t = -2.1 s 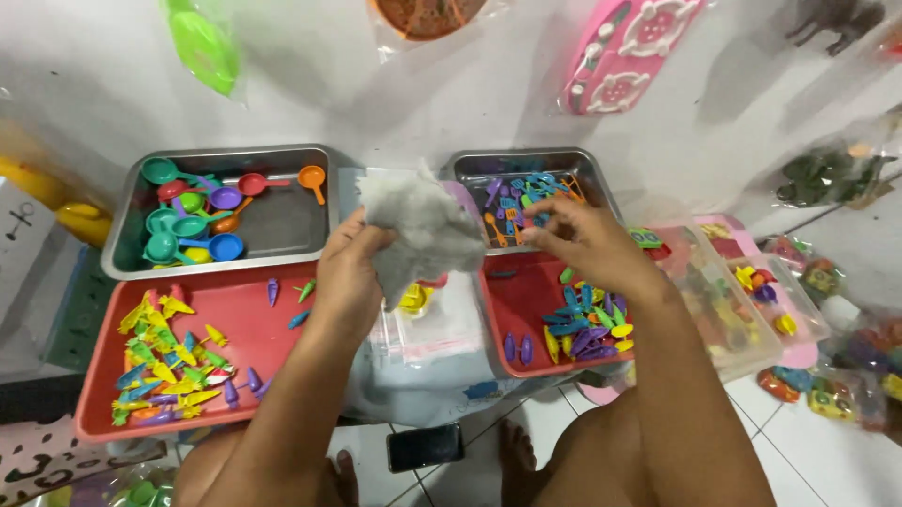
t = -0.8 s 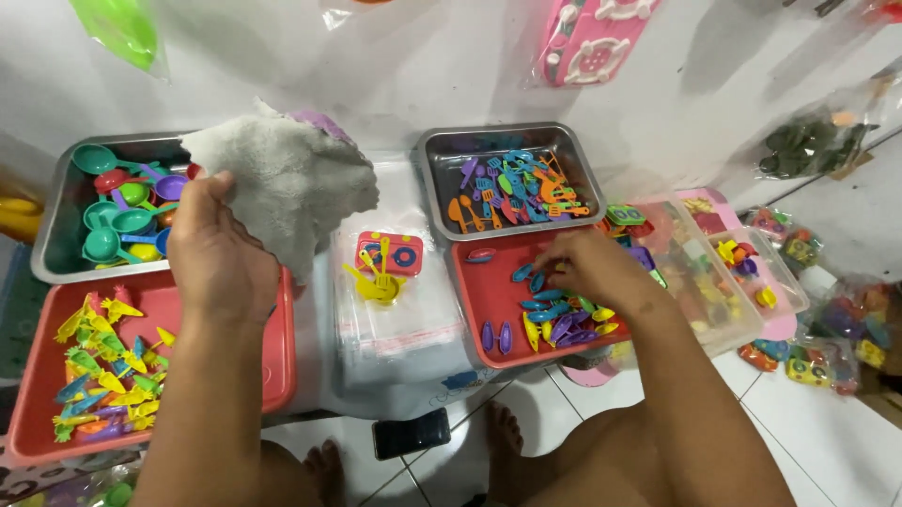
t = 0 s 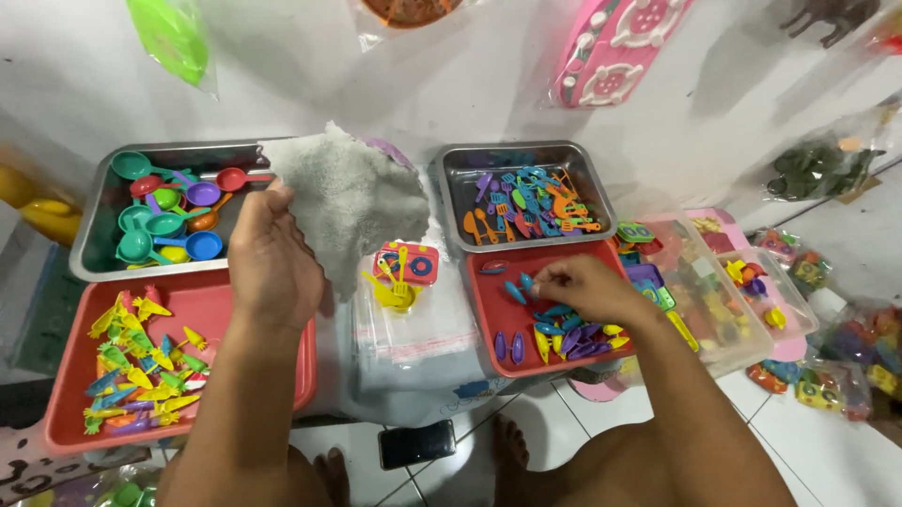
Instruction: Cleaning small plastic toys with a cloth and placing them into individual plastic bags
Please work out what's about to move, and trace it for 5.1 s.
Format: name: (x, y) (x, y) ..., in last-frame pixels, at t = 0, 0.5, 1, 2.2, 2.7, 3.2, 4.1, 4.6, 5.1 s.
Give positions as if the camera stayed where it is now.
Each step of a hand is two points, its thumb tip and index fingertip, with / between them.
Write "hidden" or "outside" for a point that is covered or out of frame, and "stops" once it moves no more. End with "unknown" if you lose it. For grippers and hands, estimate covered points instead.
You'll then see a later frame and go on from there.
grey and purple cloth: (347, 197) (410, 227) (430, 247) (430, 238) (440, 229) (434, 242) (447, 261) (447, 282) (450, 280)
pair of blue toy fish: (521, 289) (532, 231) (459, 222) (406, 198) (428, 217) (432, 225) hidden hidden hidden
left hand: (282, 194)/(308, 155) (396, 230)/(390, 207) (404, 259)/(409, 238) (403, 222)/(388, 217) (422, 247)/(409, 224) (423, 237)/(419, 226) (434, 268)/(429, 240) (444, 260)/(445, 239) (444, 251)/(448, 233)
right hand: (540, 291)/(539, 295) (553, 245)/(549, 242) (479, 236)/(472, 236) (483, 227)/(465, 231) (470, 236)/(465, 212) (455, 245)/(457, 215) (460, 250)/(457, 252) (459, 265)/(454, 260) (463, 257)/(456, 257)

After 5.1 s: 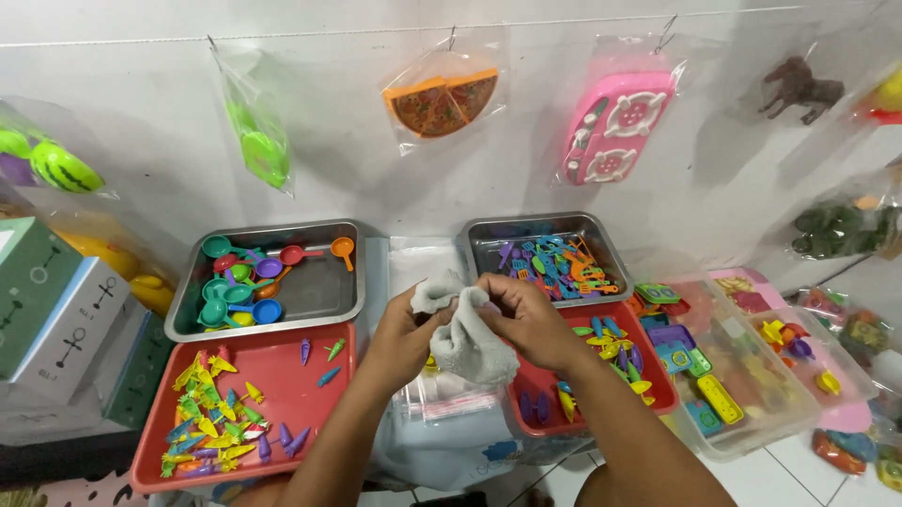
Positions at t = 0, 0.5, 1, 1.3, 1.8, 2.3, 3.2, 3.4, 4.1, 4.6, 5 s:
grey and purple cloth: (464, 331) (454, 316) (458, 307) (471, 315) (456, 297) (448, 298) (455, 317) (454, 325) (446, 314) (438, 312) (442, 302)
left hand: (458, 307)/(462, 292) (450, 295)/(451, 289) (460, 298)/(448, 281) (457, 295)/(446, 281) (437, 282)/(432, 277) (452, 300)/(443, 280) (420, 286)/(428, 298) (446, 296)/(441, 300) (455, 292)/(453, 287) (448, 297)/(443, 297) (444, 296)/(446, 294)
right hand: (473, 311)/(468, 312) (464, 312)/(460, 303) (477, 293)/(466, 296) (477, 292)/(471, 291) (474, 280)/(465, 271) (458, 302)/(458, 284) (467, 286)/(474, 279) (466, 293)/(472, 285) (461, 307)/(456, 277) (462, 304)/(455, 279) (463, 301)/(454, 273)

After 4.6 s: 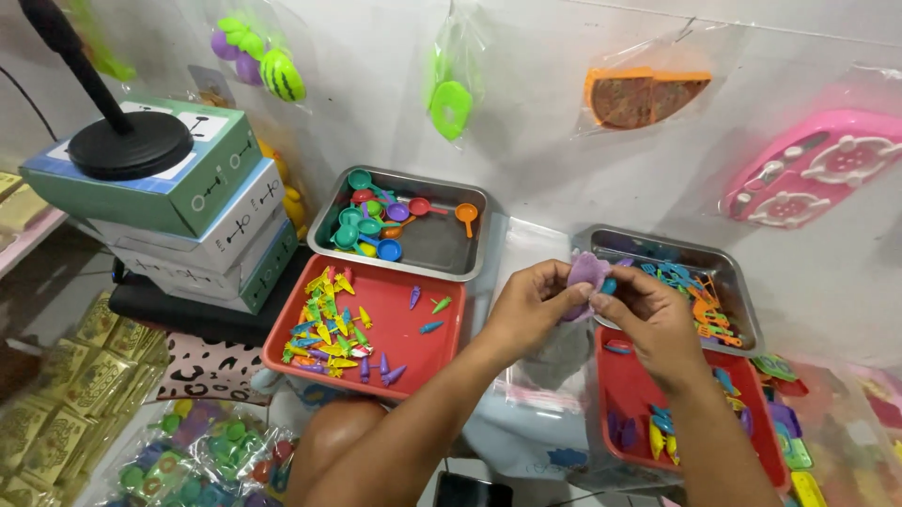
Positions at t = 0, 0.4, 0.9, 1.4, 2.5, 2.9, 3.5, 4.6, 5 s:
grey and purple cloth: (575, 303) (582, 293) (598, 289) (572, 327) (539, 281) (477, 227) (576, 308) (677, 293) (667, 287)
pair of blue toy fish: (607, 286) (615, 285) (611, 288) (607, 290) (617, 276) (557, 316) hidden (554, 316) (554, 316)
red toy pan: (421, 207) (421, 207) (421, 207) (421, 207) (421, 207) (421, 207) (421, 207) (443, 188) (453, 179)
left hand: (597, 291)/(589, 289) (591, 289)/(592, 287) (588, 302)/(588, 292) (585, 279)/(575, 295) (516, 222)/(529, 237) (458, 193)/(471, 205) (544, 246)/(555, 254) (423, 205)/(424, 203) (452, 213)/(442, 192)
right hand: (600, 302)/(599, 275) (603, 299)/(600, 269) (606, 299)/(600, 270) (588, 312)/(592, 271) (605, 293)/(620, 254) (559, 334)/(563, 285) (589, 308)/(580, 290) (709, 273)/(706, 253) (698, 257)/(694, 246)

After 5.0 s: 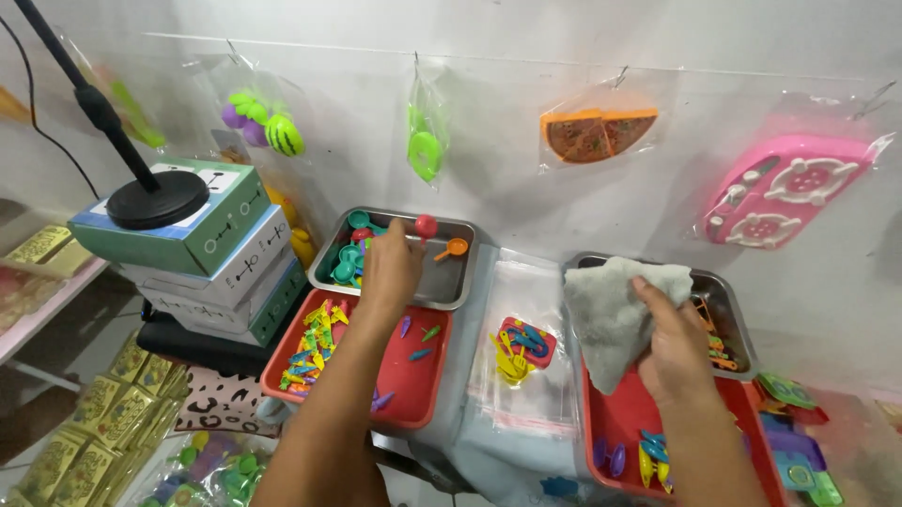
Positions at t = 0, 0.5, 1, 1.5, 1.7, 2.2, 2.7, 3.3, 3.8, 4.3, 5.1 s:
grey and purple cloth: (617, 315) (551, 299) (563, 299) (545, 305) (536, 304) (534, 312) (543, 310) (540, 309) (537, 316) (581, 311) (593, 317)
red toy pan: (424, 227) (527, 289) (555, 313) (554, 316) hidden hidden hidden (550, 310) hidden hidden hidden
left hand: (424, 257)/(414, 239) (506, 311)/(512, 302) (507, 305)/(518, 292) (527, 321)/(526, 302) (522, 315)/(513, 301) (519, 325)/(520, 309) (514, 327)/(520, 314) (519, 317)/(515, 309) (514, 314)/(519, 306) (496, 311)/(507, 288) (534, 322)/(534, 319)
right hand: (639, 285)/(641, 276) (601, 291)/(586, 301) (559, 334)/(569, 291) (538, 337)/(561, 293) (535, 338)/(551, 303) (529, 342)/(550, 300) (523, 331)/(550, 299) (520, 327)/(557, 281) (528, 323)/(548, 304) (561, 328)/(580, 291) (563, 320)/(591, 300)

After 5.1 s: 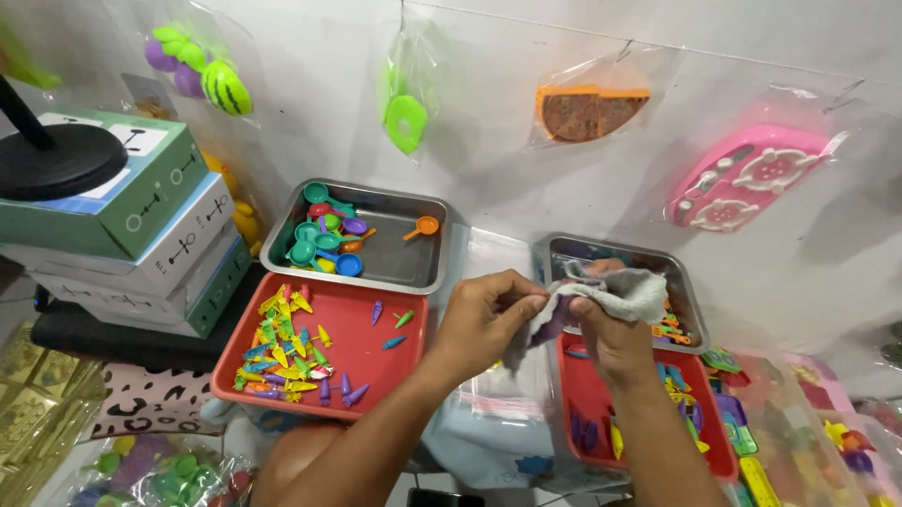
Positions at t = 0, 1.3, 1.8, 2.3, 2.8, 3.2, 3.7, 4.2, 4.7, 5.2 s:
grey and purple cloth: (599, 300) (584, 300) (562, 305) (566, 318) (605, 305) (627, 308) (591, 296) (593, 299) (592, 298) (585, 297)
red toy pan: hidden (549, 270) (583, 275) (534, 284) (482, 288) (485, 295) stops
left hand: (544, 306)/(543, 303) (520, 282)/(518, 265) (538, 309)/(539, 294) (529, 292)/(516, 261) (478, 277)/(480, 273) (467, 277)/(467, 266) (298, 327)/(313, 310) (281, 337)/(299, 312) (281, 321)/(282, 311) (328, 299)/(323, 289)
right hand: (568, 303)/(596, 282) (615, 277)/(599, 285) (548, 282)/(563, 274) (537, 307)/(540, 306) (587, 279)/(594, 272) (665, 278)/(621, 273) (613, 257)/(586, 257) (612, 263)/(597, 258) (611, 263)/(600, 256) (603, 265)/(588, 256)

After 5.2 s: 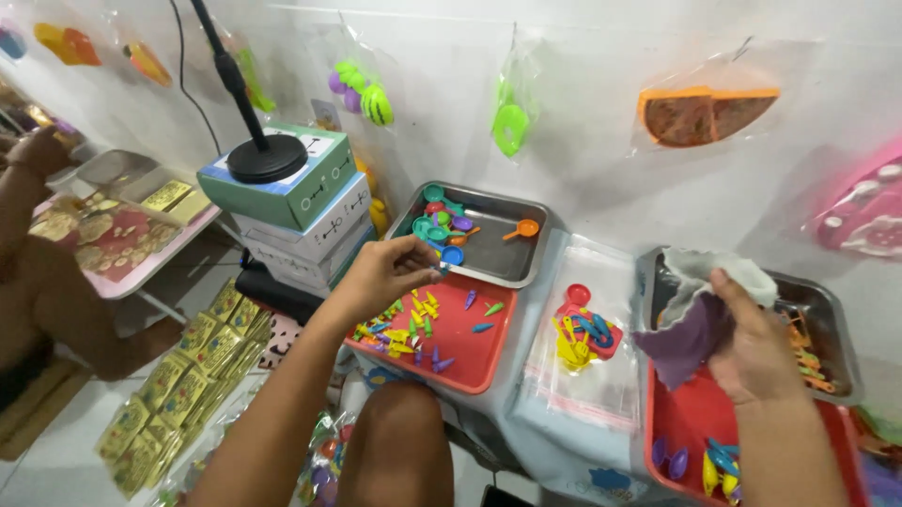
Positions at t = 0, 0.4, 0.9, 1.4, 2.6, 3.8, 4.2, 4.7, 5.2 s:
grey and purple cloth: (698, 313) (679, 308) (653, 314) (636, 318) (630, 326) (638, 327) (635, 337) (641, 322) (769, 338)
small blue toy vegetables: (441, 268) (596, 267) (627, 286) hidden (619, 296) (634, 294) (640, 300) (610, 276) hidden
left hand: (437, 279)/(435, 270) (585, 266)/(579, 251) (624, 300)/(615, 284) (613, 300)/(607, 283) (619, 308)/(614, 283) (623, 314)/(620, 297) (624, 313)/(622, 296) (608, 294)/(607, 276) (609, 333)/(621, 320)
right hand: (723, 279)/(706, 269) (748, 271)/(700, 251) (632, 309)/(646, 289) (713, 288)/(646, 281) (644, 307)/(639, 298) (641, 318)/(650, 292) (634, 323)/(646, 292) (662, 297)/(665, 286) (818, 303)/(817, 302)

